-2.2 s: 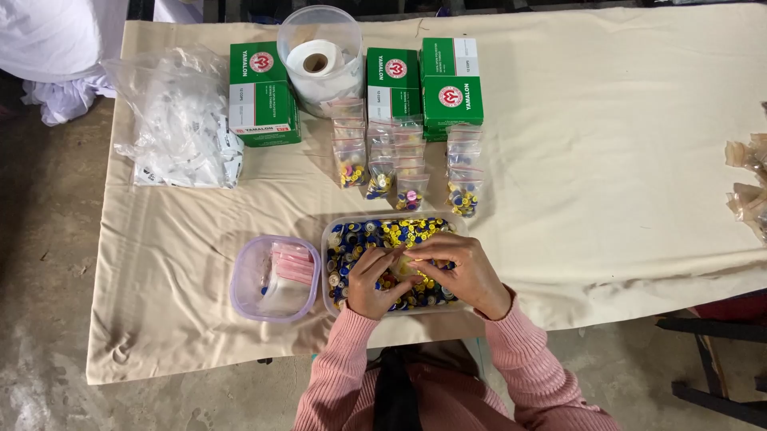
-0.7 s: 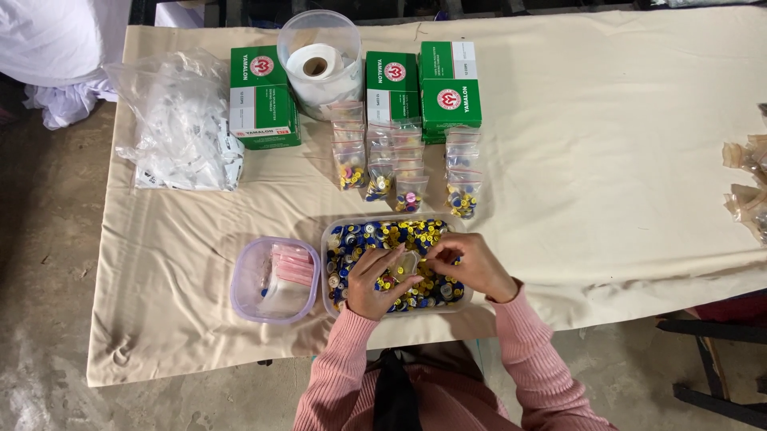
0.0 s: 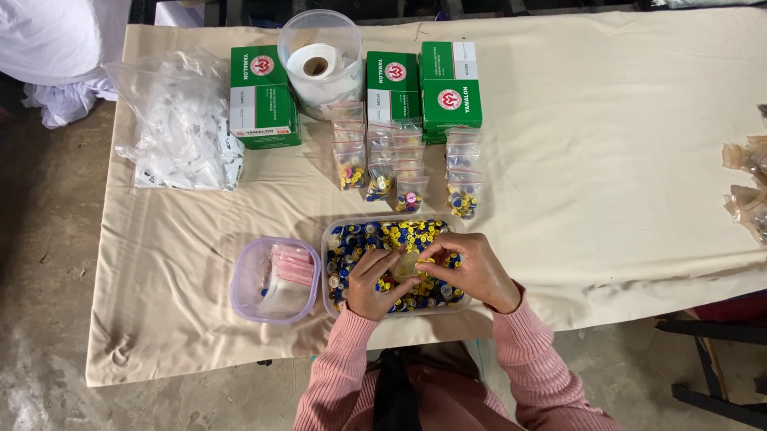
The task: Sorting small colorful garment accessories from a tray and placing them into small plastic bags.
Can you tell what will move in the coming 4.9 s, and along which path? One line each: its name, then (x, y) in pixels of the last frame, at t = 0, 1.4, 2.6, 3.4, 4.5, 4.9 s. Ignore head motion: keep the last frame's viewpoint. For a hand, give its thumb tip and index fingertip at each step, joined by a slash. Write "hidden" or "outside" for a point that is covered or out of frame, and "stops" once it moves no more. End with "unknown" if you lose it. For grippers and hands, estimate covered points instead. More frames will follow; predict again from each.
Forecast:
right hand: (419, 264)/(416, 257) (426, 250)/(422, 249) (431, 260)/(423, 251) (419, 268)/(411, 258) (413, 258)/(409, 252) (414, 256)/(406, 253)

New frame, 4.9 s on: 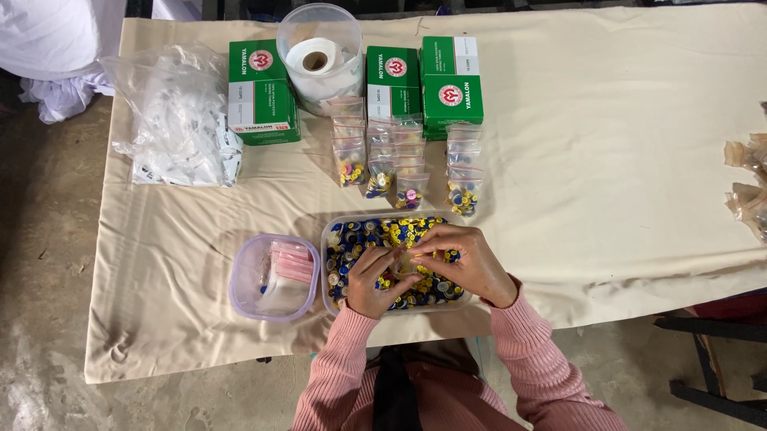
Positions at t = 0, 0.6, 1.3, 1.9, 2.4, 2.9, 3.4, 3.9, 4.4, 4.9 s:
right hand: (414, 255)/(406, 251) (413, 256)/(406, 246) (420, 273)/(423, 272) (422, 260)/(422, 256) (421, 262)/(420, 255) (418, 265)/(420, 257) (416, 266)/(419, 259) (413, 265)/(415, 260) (414, 258)/(413, 254) (409, 258)/(411, 248)

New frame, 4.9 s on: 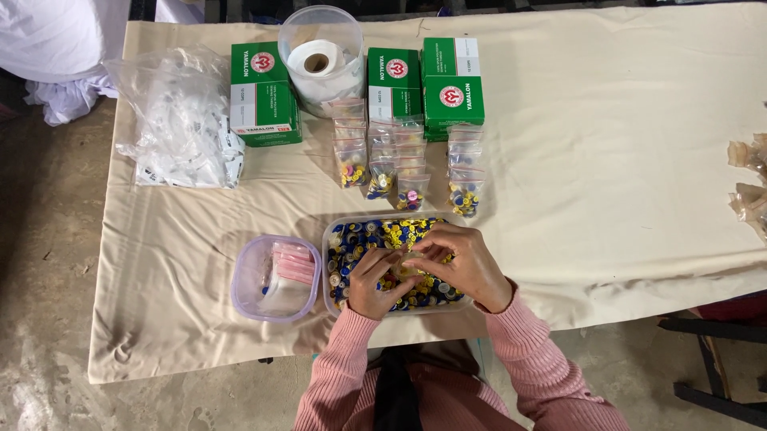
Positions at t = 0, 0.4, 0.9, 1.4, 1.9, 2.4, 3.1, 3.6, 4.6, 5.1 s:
right hand: (409, 258)/(411, 249) (427, 236)/(425, 247) (414, 283)/(428, 284) (423, 262)/(425, 256) (424, 262)/(420, 255) (423, 261)/(420, 255) (416, 259)/(413, 249) (408, 262)/(402, 251) (415, 271)/(428, 278) (428, 249)/(433, 246)

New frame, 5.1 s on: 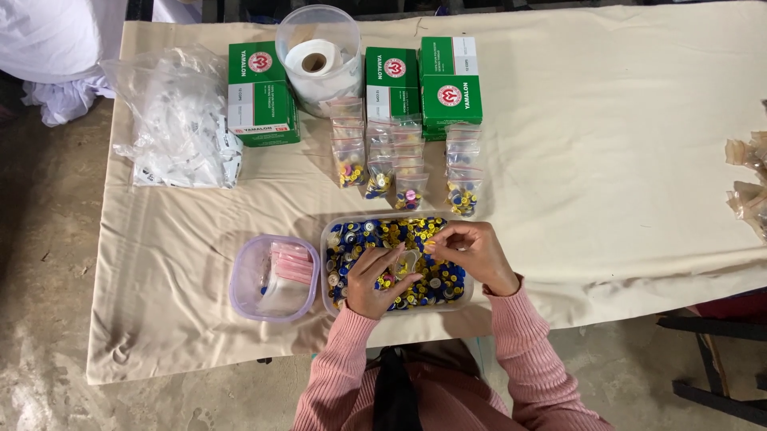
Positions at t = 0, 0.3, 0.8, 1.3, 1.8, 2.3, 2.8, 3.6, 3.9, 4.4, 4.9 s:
pinch of small buttons: (430, 245) (415, 252) (415, 257) hidden hidden hidden hidden hidden hidden hidden hidden
pinch of small buttons: hidden hidden hidden hidden hidden hidden (431, 249) (413, 258) (416, 260) (412, 258) hidden
right hand: (426, 248)/(431, 245) (412, 259)/(414, 251) (415, 261)/(416, 256) (424, 246)/(420, 239) (417, 269)/(423, 270) (412, 269)/(414, 264) (427, 254)/(429, 245) (410, 262)/(410, 253) (413, 264)/(413, 257) (409, 261)/(406, 255) (429, 247)/(423, 237)

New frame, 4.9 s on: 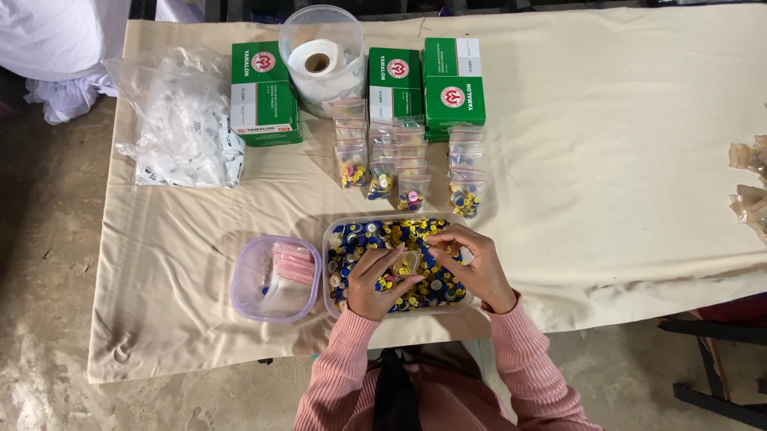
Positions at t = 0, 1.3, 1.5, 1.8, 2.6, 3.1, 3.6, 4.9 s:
right hand: (432, 249)/(426, 239) (422, 254)/(418, 246) (419, 256)/(415, 246) (419, 260)/(417, 251) (417, 256)/(412, 250) (435, 252)/(427, 250) (419, 267)/(421, 264) (414, 258)/(409, 252)

